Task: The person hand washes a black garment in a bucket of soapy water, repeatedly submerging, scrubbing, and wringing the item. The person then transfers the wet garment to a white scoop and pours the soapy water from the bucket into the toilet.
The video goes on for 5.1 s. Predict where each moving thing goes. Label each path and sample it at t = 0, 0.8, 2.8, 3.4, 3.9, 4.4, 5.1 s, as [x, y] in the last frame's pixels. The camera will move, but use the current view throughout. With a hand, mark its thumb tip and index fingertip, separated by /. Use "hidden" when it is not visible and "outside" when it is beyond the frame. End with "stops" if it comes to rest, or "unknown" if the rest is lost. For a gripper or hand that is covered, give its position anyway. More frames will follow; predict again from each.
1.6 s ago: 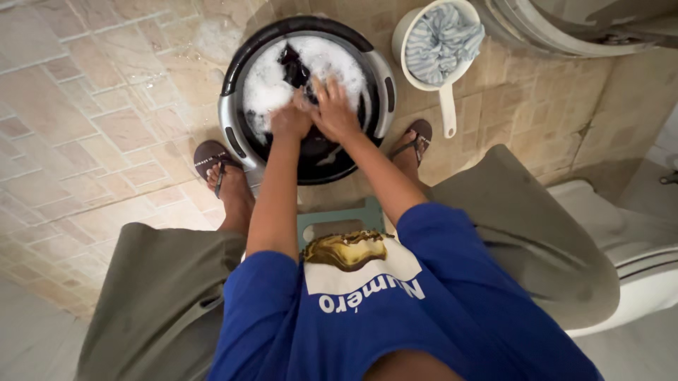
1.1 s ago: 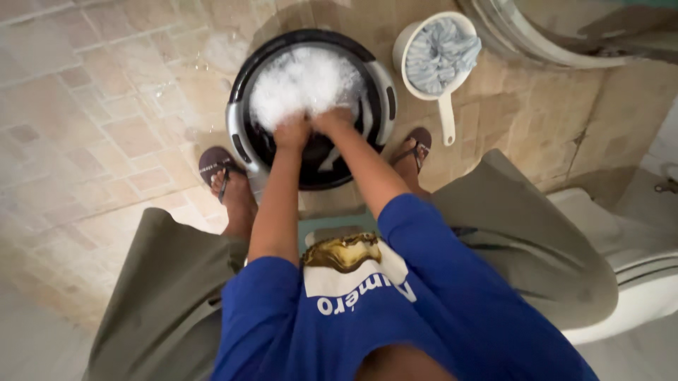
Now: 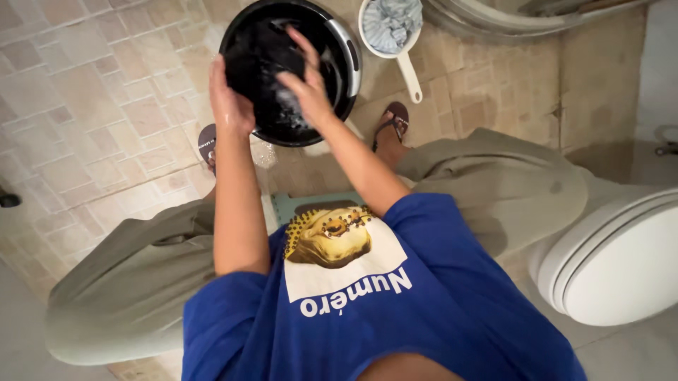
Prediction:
black garment: [263, 66] [285, 71] [279, 74] [277, 76] [281, 75] [282, 69] [281, 68]
left hand: [223, 60]/[237, 52] [293, 98]/[262, 54] [253, 80]/[250, 63] [320, 115]/[296, 92] [283, 85]/[271, 88] [276, 74]/[266, 62] [273, 100]/[232, 59]
right hand: [285, 78]/[287, 47] [289, 65]/[298, 63] [303, 26]/[309, 32] [286, 71]/[295, 57] [320, 88]/[318, 62] [315, 65]/[311, 46] [315, 60]/[312, 25]

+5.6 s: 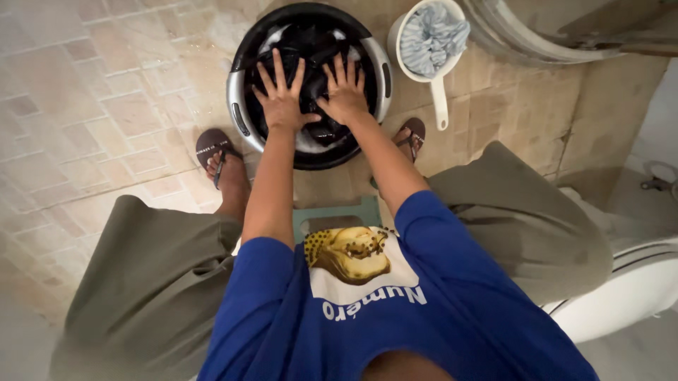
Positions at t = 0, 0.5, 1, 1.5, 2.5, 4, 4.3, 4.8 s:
black garment: [309, 74] [313, 80] [314, 76] [313, 85] [311, 90] [315, 85] [311, 76] [309, 85]
left hand: [318, 121]/[302, 58] [296, 106]/[299, 73] [305, 116]/[299, 113] [297, 104]/[298, 85] [300, 106]/[300, 84] [305, 113]/[301, 75] [303, 117]/[304, 92] [310, 132]/[302, 127]
right hand: [318, 101]/[326, 62] [318, 102]/[330, 77] [314, 110]/[324, 89] [317, 103]/[317, 80] [314, 103]/[317, 94] [333, 113]/[332, 82] [324, 134]/[320, 100] [318, 137]/[322, 127]

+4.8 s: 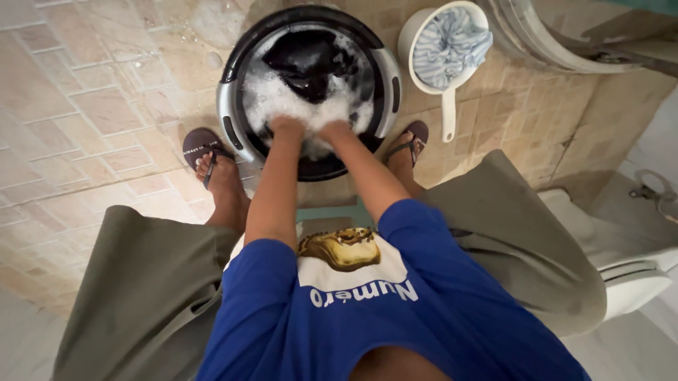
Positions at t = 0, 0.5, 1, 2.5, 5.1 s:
black garment: [305, 72] [301, 66] [308, 93] [310, 91] [349, 173]
left hand: [304, 124]/[296, 117] [304, 102]/[281, 78] [305, 92]/[295, 74] [321, 121]/[299, 64] [323, 179]/[315, 163]
right hand: [313, 131]/[318, 119] [329, 61]/[324, 42] [307, 83]/[318, 60] [323, 70]/[322, 54] [373, 138]/[375, 119]

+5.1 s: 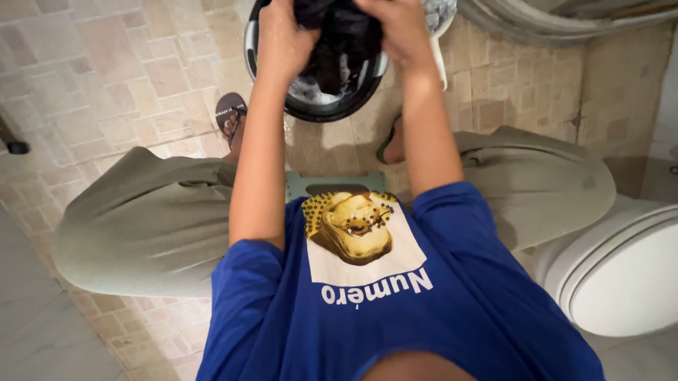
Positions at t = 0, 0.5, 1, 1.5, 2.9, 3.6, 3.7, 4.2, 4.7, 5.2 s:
black garment: [337, 37] [316, 57] [319, 83] [317, 103] [306, 77] [328, 46] [331, 48] [324, 54] [329, 43] [325, 29]
left hand: [313, 26]/outside [291, 87]/[294, 37] [300, 89]/[307, 62] [307, 112]/[306, 116] [348, 99]/[350, 95] [326, 85]/[321, 46] [324, 85]/[315, 47] [322, 46]/[322, 41] [322, 27]/outside [324, 68]/[315, 34]
right hand: [354, 5]/outside [337, 84]/[342, 24] [334, 91]/[334, 69] [326, 109]/[329, 98] [306, 59]/[313, 31] [347, 61]/[339, 41] [350, 56]/[344, 33] [340, 79]/[348, 55] [363, 44]/[363, 23] outside

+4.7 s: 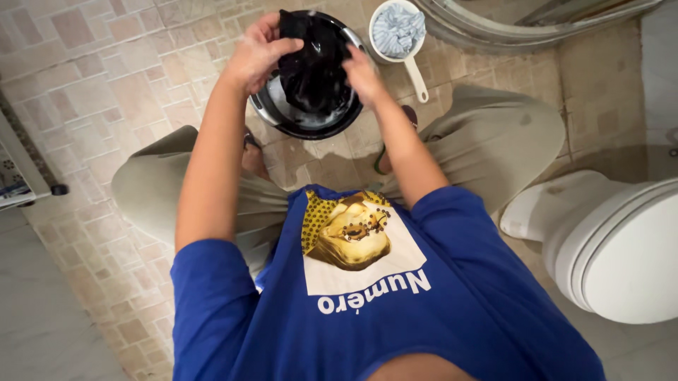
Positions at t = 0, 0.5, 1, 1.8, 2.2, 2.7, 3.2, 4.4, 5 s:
black garment: [312, 64] [308, 52] [304, 63] [298, 70] [307, 59] [308, 50] [296, 54] [304, 42] [310, 52]
left hand: [301, 47]/[301, 26] [310, 84]/[301, 58] [297, 35]/[298, 37] [283, 59]/[276, 43] [300, 70]/[290, 55] [277, 22]/[286, 24] [252, 1]/[264, 4] [285, 19]/[286, 4] [278, 35]/[267, 28]
right hand: [344, 63]/[343, 47] [330, 2]/[326, 1] [332, 82]/[325, 50] [323, 39]/[326, 47] [321, 11]/[319, 22] [345, 20]/[346, 17] [337, 45]/[335, 46] [323, 56]/[324, 43] [343, 9]/[346, 7]

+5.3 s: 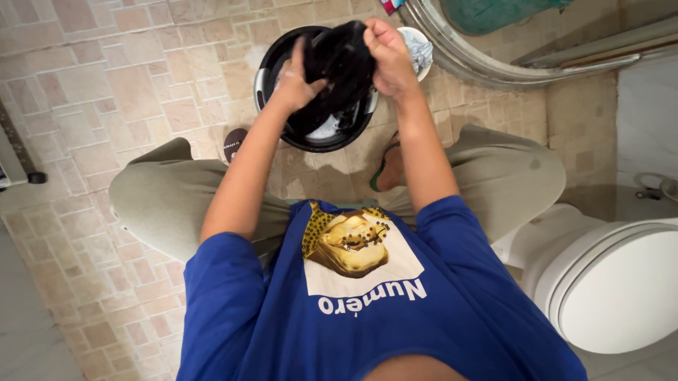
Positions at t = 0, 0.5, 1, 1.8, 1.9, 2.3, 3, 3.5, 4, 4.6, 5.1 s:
black garment: [337, 72] [319, 83] [321, 92] [324, 139] [324, 140] [319, 107] [315, 101] [323, 125] [321, 125] [323, 109] [323, 119]
left hand: [323, 82]/[299, 44] [297, 47]/[299, 39] [300, 78]/[298, 65] [321, 116]/[310, 116] [320, 118]/[311, 119] [304, 87]/[306, 87] [318, 84]/[326, 94] [320, 113]/[310, 105] [308, 107]/[305, 109] [323, 92]/[325, 99] [322, 119]/[309, 103]
right hand: [366, 33]/[358, 33] [346, 74]/[344, 41] [346, 70]/[347, 61] [327, 108]/[333, 107] [325, 110]/[331, 109] [317, 76]/[322, 80] [326, 68]/[327, 74] [329, 92]/[336, 100] [324, 98]/[324, 92] [324, 75]/[324, 81] [329, 87]/[336, 84]

